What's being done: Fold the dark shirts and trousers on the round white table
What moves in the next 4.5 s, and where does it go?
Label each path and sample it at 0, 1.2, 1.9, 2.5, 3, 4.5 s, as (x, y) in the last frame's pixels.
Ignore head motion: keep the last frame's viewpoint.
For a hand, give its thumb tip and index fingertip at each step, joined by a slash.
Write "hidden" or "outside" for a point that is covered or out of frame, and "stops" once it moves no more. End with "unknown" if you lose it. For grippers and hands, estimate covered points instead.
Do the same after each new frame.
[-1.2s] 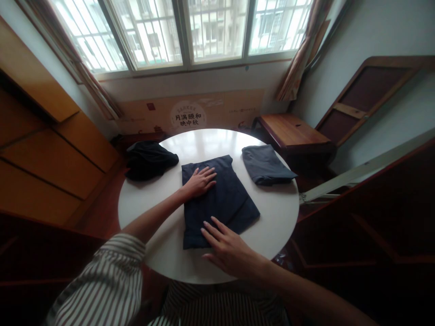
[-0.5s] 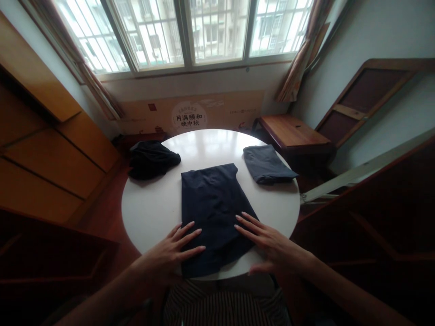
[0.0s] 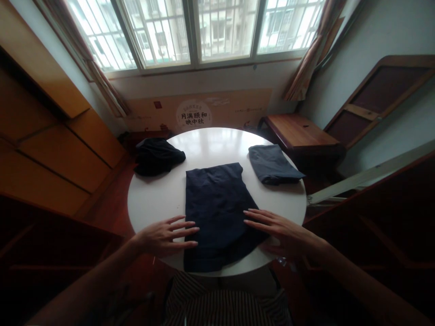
navy blue trousers: (219, 214) (213, 183) (213, 184) (212, 181) (210, 180) (221, 188)
left hand: (182, 248)/(198, 248) (193, 176)/(188, 174) (199, 178)/(199, 169) (186, 202)/(200, 191) (189, 177)/(191, 177) (194, 175)/(194, 168)
right hand: (264, 244)/(245, 221) (231, 174)/(233, 163) (222, 174)/(225, 165) (223, 200)/(215, 180) unknown

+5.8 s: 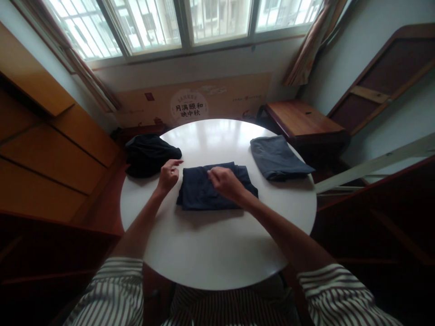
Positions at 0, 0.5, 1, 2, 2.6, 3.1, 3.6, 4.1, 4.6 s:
left hand: (181, 168)/(185, 164) (238, 175)/(230, 178) (237, 173)/(232, 177) (238, 172)/(233, 177) (184, 175)/(186, 171) (183, 171)/(187, 172) (200, 176)/(204, 168) (198, 184)/(186, 170) (205, 184)/(203, 164)
right hand: (209, 176)/(211, 184) (237, 164)/(237, 170) (237, 169)/(233, 166) (237, 169)/(236, 165) (226, 170)/(221, 167) (194, 202)/(195, 203) (207, 181)/(206, 171) (221, 169)/(231, 162) (224, 178)/(223, 154)

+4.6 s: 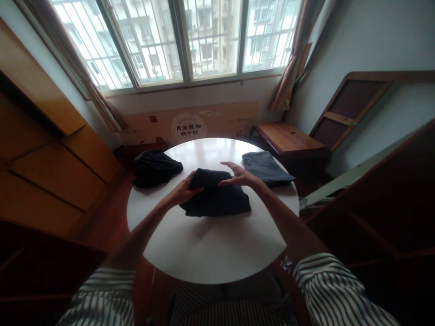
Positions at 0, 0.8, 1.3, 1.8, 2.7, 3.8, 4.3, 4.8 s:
navy blue trousers: (215, 193) (278, 162) (273, 162) (272, 161) (265, 164) stops
black polo shirt: (158, 168) (158, 168) (158, 168) (158, 168) (158, 168) hidden (171, 140) (204, 188)
left hand: (204, 189)/(203, 173) (231, 159)/(242, 161) (259, 172)/(256, 164) (258, 174)/(252, 178) (273, 192)/(271, 176) unknown
right hand: (220, 185)/(219, 166) (259, 148)/(260, 149) (269, 155)/(272, 150) (252, 154)/(249, 147) (244, 157)/(241, 152) (217, 191)/(214, 187) (214, 193)/(218, 172) (226, 175)/(222, 172)

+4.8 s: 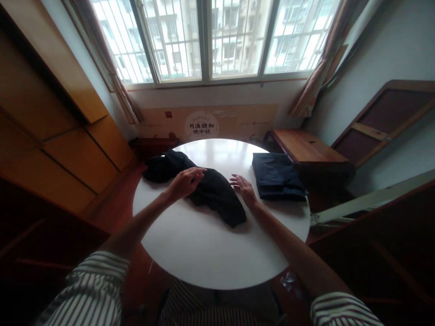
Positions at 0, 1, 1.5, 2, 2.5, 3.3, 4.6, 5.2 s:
black polo shirt: (209, 188) (220, 183) (219, 187) (211, 192) (219, 199) (217, 214) (213, 189) (214, 194)
left hand: (203, 178)/(207, 174) (224, 190)/(229, 186) (208, 173)/(206, 177) (162, 134)/(162, 144) (187, 187)/(180, 183) (205, 167)/(204, 162) (191, 243)/(198, 218) (179, 201)/(177, 201)
right hand: (234, 179)/(230, 174) (226, 186)/(225, 183) (229, 197)/(228, 186) unknown

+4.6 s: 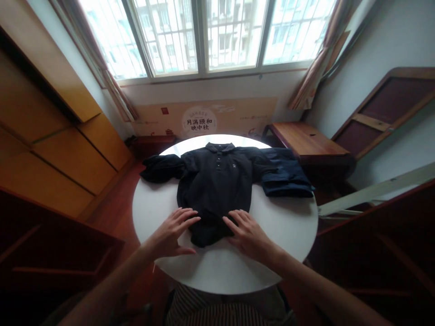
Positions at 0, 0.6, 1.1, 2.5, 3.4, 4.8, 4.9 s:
black polo shirt: (215, 188) (217, 194) (221, 209) (218, 212) stops
left hand: (196, 246)/(202, 220) (180, 203)/(178, 203) (171, 239)/(169, 243) (167, 162)/(168, 160) (177, 167)/(173, 162) (194, 187)/(196, 183) (197, 231)/(203, 217)
right hand: (226, 238)/(223, 220) (255, 211)/(248, 212) (279, 227)/(274, 233) (231, 194)/(228, 185) (231, 194)/(227, 185) (238, 227)/(240, 222) (245, 256)/(244, 238)

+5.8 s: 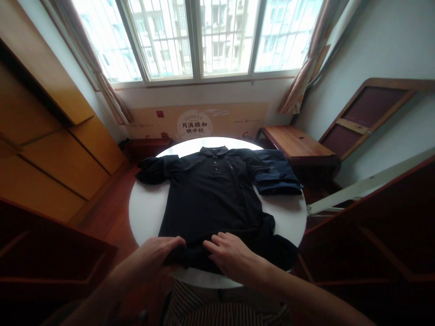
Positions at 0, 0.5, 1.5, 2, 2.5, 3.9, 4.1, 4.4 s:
black polo shirt: (214, 208) (215, 208) (215, 208) (216, 203) (222, 97) (222, 208) stops
left hand: (180, 259)/(184, 253) (178, 247)/(185, 243) (147, 231)/(160, 223) (156, 222)/(158, 226) (123, 82)/(127, 82) (217, 194)/(215, 182) unknown
right hand: (211, 260)/(205, 249) (227, 259)/(220, 263) (296, 227)/(272, 222) unknown

